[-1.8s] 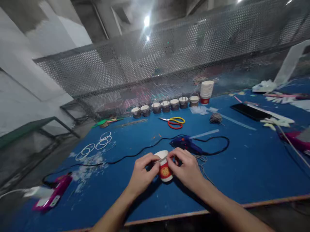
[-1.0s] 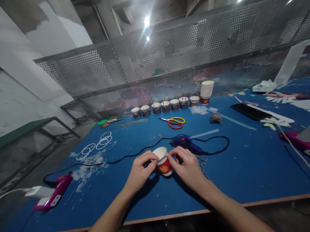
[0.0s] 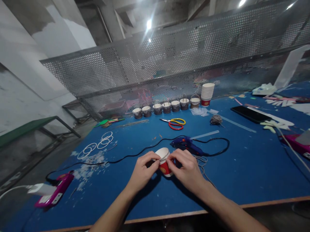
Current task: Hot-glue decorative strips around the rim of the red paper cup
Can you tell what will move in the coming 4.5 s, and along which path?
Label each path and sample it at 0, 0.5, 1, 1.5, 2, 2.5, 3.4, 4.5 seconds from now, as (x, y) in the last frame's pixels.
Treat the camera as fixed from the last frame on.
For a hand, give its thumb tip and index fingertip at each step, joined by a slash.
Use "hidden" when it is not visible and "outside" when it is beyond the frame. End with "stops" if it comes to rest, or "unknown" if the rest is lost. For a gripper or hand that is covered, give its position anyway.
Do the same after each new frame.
red paper cup: (165, 162) (165, 164) (160, 154) (161, 152) (159, 149) (159, 148) (161, 150) (163, 156)
blue hot glue gun: (186, 144) (186, 144) (186, 144) (182, 142) (184, 158) (182, 161) (183, 160) (187, 152)
gray twine: (164, 159) (164, 160) (158, 153) (159, 151) (158, 149) (158, 150) (159, 150) (160, 152)
left hand: (159, 161)/(162, 166) (160, 163)/(162, 169) (153, 157)/(155, 159) (155, 155)/(156, 157) (156, 154)/(156, 157) (156, 154)/(157, 158) (156, 154)/(159, 158) (153, 156)/(156, 160)
right hand: (169, 157)/(168, 164) (169, 157)/(169, 164) (201, 142)/(207, 151) (181, 145)/(182, 147) (181, 163)/(181, 164) (179, 165)/(180, 166) (179, 164)/(181, 165) (180, 156)/(187, 163)

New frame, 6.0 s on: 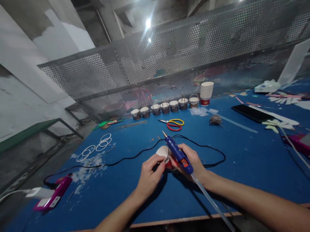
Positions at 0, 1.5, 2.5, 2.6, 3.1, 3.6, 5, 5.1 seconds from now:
red paper cup: (165, 158) (168, 156) (170, 156) (170, 156) (170, 157) (171, 157) (160, 149) (159, 149)
blue hot glue gun: (178, 155) (177, 153) (181, 150) (180, 149) (182, 151) (183, 151) (188, 144) (186, 149)
gray twine: (166, 159) (167, 155) (169, 154) (169, 154) (169, 156) (171, 156) (159, 147) (157, 148)
left hand: (165, 162)/(169, 165) (165, 157)/(168, 159) (165, 156)/(169, 159) (165, 156)/(169, 158) (165, 158)/(172, 159) (168, 157)/(173, 161) (156, 150)/(158, 154) (154, 150)/(156, 154)
right hand: (171, 160)/(175, 157) (172, 159)/(175, 155) (175, 157)/(178, 152) (175, 157)/(178, 152) (175, 159)/(178, 154) (176, 157)/(179, 153) (180, 149)/(184, 152) (178, 154)/(184, 158)

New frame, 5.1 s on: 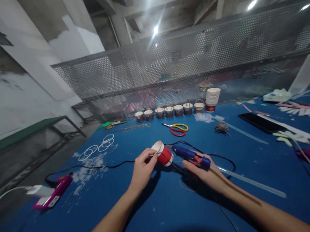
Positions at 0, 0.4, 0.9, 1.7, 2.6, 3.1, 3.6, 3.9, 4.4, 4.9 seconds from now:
red paper cup: (163, 154) (161, 153) (161, 154) (163, 156) (163, 158) (165, 159) (171, 159) (172, 161) (173, 163) (173, 166)
blue hot glue gun: (191, 157) (187, 164) (186, 164) (187, 164) (186, 166) (192, 155) (185, 158) (183, 159) (186, 157) (188, 154)
gray twine: (161, 153) (160, 152) (161, 153) (161, 154) (161, 155) (161, 156) (170, 158) (172, 160) stops
left hand: (157, 155)/(160, 159) (159, 156)/(160, 158) (159, 156)/(160, 161) (157, 157)/(160, 161) (156, 157)/(158, 161) (156, 157)/(158, 161) (168, 161)/(170, 165) (171, 163)/(174, 166) (172, 164)/(175, 167) (168, 163)/(172, 168)
right hand: (183, 162)/(189, 166) (179, 168)/(186, 174) (178, 168)/(186, 175) (180, 168)/(190, 174) (180, 171)/(190, 178) (184, 160)/(194, 167) (176, 163)/(179, 160) (176, 167)/(179, 162) (178, 164)/(182, 160) (179, 160)/(183, 157)

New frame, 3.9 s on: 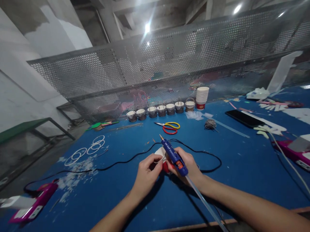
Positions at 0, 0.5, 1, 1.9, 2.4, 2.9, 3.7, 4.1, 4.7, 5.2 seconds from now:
red paper cup: (164, 160) (165, 162) (164, 164) (165, 163) (165, 164) (165, 166) (153, 153) (153, 154) stops
blue hot glue gun: (174, 157) (177, 154) (178, 152) (177, 155) (176, 155) (183, 148) (178, 161) (176, 164) stops
gray twine: (163, 159) (165, 160) (163, 159) (164, 161) (164, 162) (163, 160) (152, 153) stops
left hand: (162, 161)/(165, 164) (163, 162)/(166, 165) (159, 162)/(163, 166) (161, 164)/(165, 166) (162, 164)/(164, 168) (159, 162)/(162, 166) (150, 156)/(151, 159) (151, 157)/(152, 160) (149, 158)/(150, 162) (149, 158)/(150, 162)
right hand: (167, 165)/(170, 160) (169, 162)/(173, 158) (170, 158)/(174, 155) (168, 163)/(173, 158) (167, 165)/(171, 159) (173, 152)/(177, 152) (171, 166)/(179, 172) (169, 169)/(178, 174) (171, 167)/(180, 174) (171, 168)/(181, 174)

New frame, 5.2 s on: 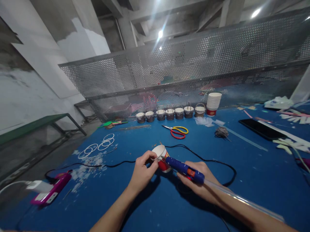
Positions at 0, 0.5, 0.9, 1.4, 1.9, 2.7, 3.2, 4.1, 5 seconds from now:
red paper cup: (162, 159) (163, 160) (163, 160) (163, 159) (164, 161) (170, 163) (172, 167) (170, 174) (171, 168)
blue hot glue gun: (185, 169) (184, 171) (187, 166) (185, 168) (189, 161) (182, 161) (185, 159) (187, 155) (188, 156)
gray twine: (160, 156) (161, 156) (160, 156) (160, 155) (161, 156) (170, 161) (171, 164) (168, 163) (168, 163)
left hand: (157, 159)/(157, 164) (157, 159)/(157, 163) (156, 159)/(157, 163) (156, 159)/(157, 163) (156, 159)/(156, 162) (167, 163)/(169, 166) (167, 167)/(172, 169) (162, 163)/(164, 168) (161, 167)/(166, 170)
right hand: (179, 172)/(189, 180) (178, 175)/(188, 183) (180, 169)/(191, 178) (178, 170)/(188, 179) (182, 164)/(192, 172) (174, 167)/(178, 163) (176, 164)/(180, 161) (178, 159)/(182, 159) (177, 162)/(180, 160)

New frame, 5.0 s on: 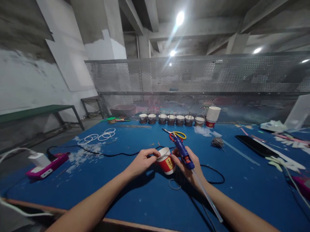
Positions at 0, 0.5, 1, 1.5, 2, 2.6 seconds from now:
red paper cup: (166, 161) (165, 158) (165, 168) (155, 163) (153, 155) (156, 159)
blue hot glue gun: (183, 152) (193, 161) (198, 154) (195, 148) (186, 153) (179, 153)
gray twine: (164, 156) (162, 153) (162, 161) (152, 156) (149, 151) (153, 155)
left hand: (157, 159)/(161, 162) (157, 155)/(160, 159) (157, 164)/(161, 166) (150, 157)/(153, 159) (147, 151)/(150, 152) (150, 155)/(151, 161)
right hand: (172, 156)/(175, 155) (179, 157)/(180, 154) (186, 152)/(188, 152) (185, 148)/(189, 149) (180, 153)/(182, 154) (167, 154)/(168, 150)

